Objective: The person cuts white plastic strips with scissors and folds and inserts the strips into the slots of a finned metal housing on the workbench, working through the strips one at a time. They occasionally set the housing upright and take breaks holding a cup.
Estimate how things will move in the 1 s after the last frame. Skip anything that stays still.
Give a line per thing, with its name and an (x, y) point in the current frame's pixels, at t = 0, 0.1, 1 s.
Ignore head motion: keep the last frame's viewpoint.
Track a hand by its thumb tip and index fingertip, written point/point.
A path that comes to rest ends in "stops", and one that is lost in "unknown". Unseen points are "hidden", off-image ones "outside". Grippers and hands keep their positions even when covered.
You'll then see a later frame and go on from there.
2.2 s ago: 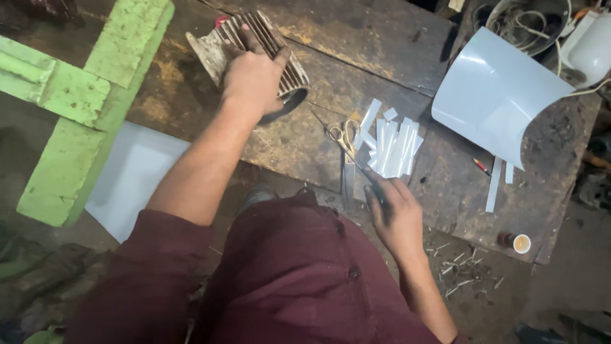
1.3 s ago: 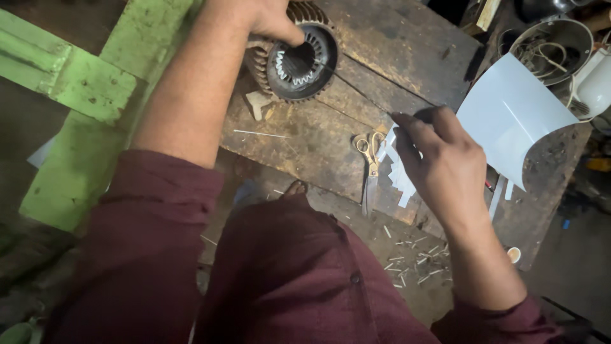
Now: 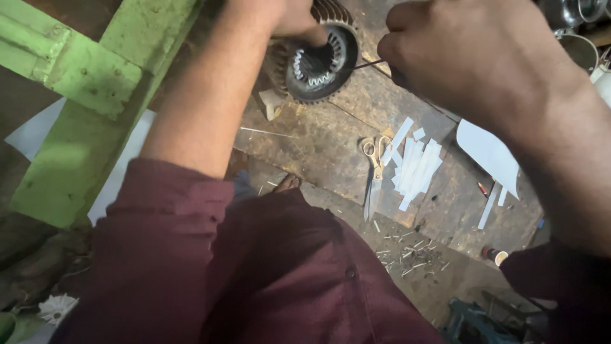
green-handled screwdriver: (376, 63) (383, 56) (386, 75)
right hand: (412, 40)/(409, 41) (419, 50)/(417, 46) (446, 74)/(437, 81)

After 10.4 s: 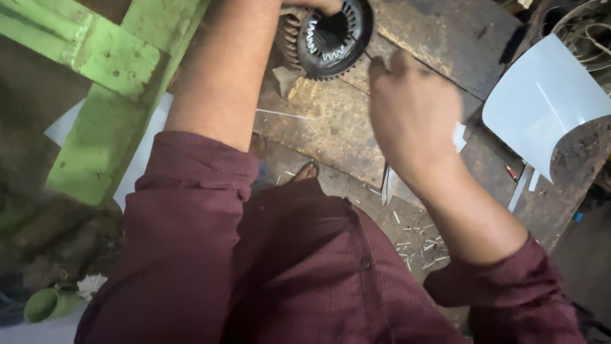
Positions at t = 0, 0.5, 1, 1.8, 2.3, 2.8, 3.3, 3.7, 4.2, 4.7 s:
finned metal motor housing: hidden hidden (325, 46) (310, 61) stops
green-handled screwdriver: (370, 57) (374, 47) (475, 115) (437, 89) (452, 108) stops
white plastic strip: hidden hidden hidden hidden (402, 175) (404, 203) (410, 206) (390, 196) (356, 190) (366, 201)
right hand: (387, 69)/(382, 50) (386, 61)/(378, 49) (483, 138)/(485, 120) (406, 135)/(420, 125) (433, 151)/(434, 144) (408, 214)/(416, 207) (409, 206)/(418, 211) (389, 200)/(395, 194) (364, 197)/(369, 190) (369, 212)/(375, 207)

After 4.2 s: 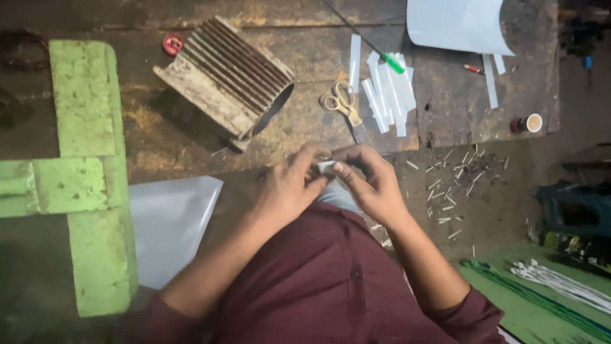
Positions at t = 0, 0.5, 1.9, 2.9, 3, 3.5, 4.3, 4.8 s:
gold-handled scissors: (352, 117) (352, 117) (352, 117) (335, 130) (335, 130) (347, 113) (381, 147) (345, 119)
white plastic strip: (327, 167) (339, 172) (350, 162) (298, 123) (299, 123) (296, 120) (351, 161) (303, 117)
left hand: (324, 179)/(322, 146) (331, 173)/(337, 165) (343, 158)/(340, 153) (322, 152)/(328, 125) (321, 154)/(327, 127) (323, 147)/(330, 138) (340, 136)/(337, 130) (327, 139)/(328, 125)
right hand: (337, 169)/(337, 160) (348, 180)/(349, 172) (354, 165)/(359, 160) (334, 128)/(334, 115) (335, 129)/(335, 118) (337, 113)/(343, 103) (352, 140)/(353, 136) (337, 117)/(345, 107)

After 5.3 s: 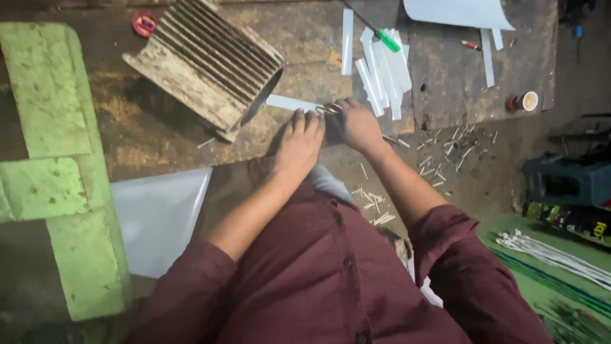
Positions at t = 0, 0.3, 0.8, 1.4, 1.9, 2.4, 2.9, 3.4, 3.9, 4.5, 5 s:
gold-handled scissors: (331, 111) (337, 95) (353, 95) stops
white plastic strip: (293, 104) (289, 103) (306, 115) (261, 142) (249, 106) (258, 115) (258, 113) (258, 114) (251, 111) hidden hidden
left hand: (316, 134)/(321, 107) (319, 130)/(326, 115) (298, 117)/(301, 106) (248, 146)/(247, 136) (222, 166)/(220, 157) (215, 169)/(210, 159) (201, 158)/(198, 150) (163, 128)/(161, 117) (115, 47)/(120, 37) (128, 19)/(169, 31) (137, 53)/(135, 43)
right hand: (324, 109)/(327, 95) (326, 96)/(329, 82) (308, 127)/(314, 103) (268, 154)/(265, 133) (245, 102)/(249, 96) (253, 120)/(258, 109) (254, 118)/(254, 111) (249, 113)/(255, 110) (252, 115)/(255, 107) (244, 106)/(251, 99) (264, 117)/(272, 110)

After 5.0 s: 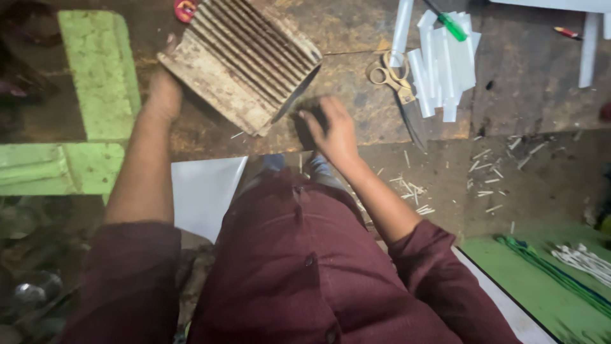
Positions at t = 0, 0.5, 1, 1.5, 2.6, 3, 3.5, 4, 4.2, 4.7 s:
white plastic strip: (422, 84) (425, 81) (424, 107) (374, 172) (371, 178) (345, 167) (359, 191) (355, 193) (360, 195) (366, 190)
left hand: (181, 37)/(181, 24) (191, 55)/(176, 42) (256, 152)/(253, 145) (357, 159)/(362, 147) (353, 161)/(353, 150) (328, 159)/(321, 130) (350, 155)/(351, 144) (355, 150)/(361, 138) (363, 155)/(365, 147) (383, 146)/(382, 139)
right hand: (302, 111)/(311, 104) (435, 111)/(438, 94) (445, 134)/(441, 124) (373, 164)/(379, 156) (372, 169)/(375, 162) (372, 162)/(381, 150) (358, 185)/(370, 171) (373, 161)/(382, 151) (381, 166)/(387, 157) (396, 156)/(401, 152)

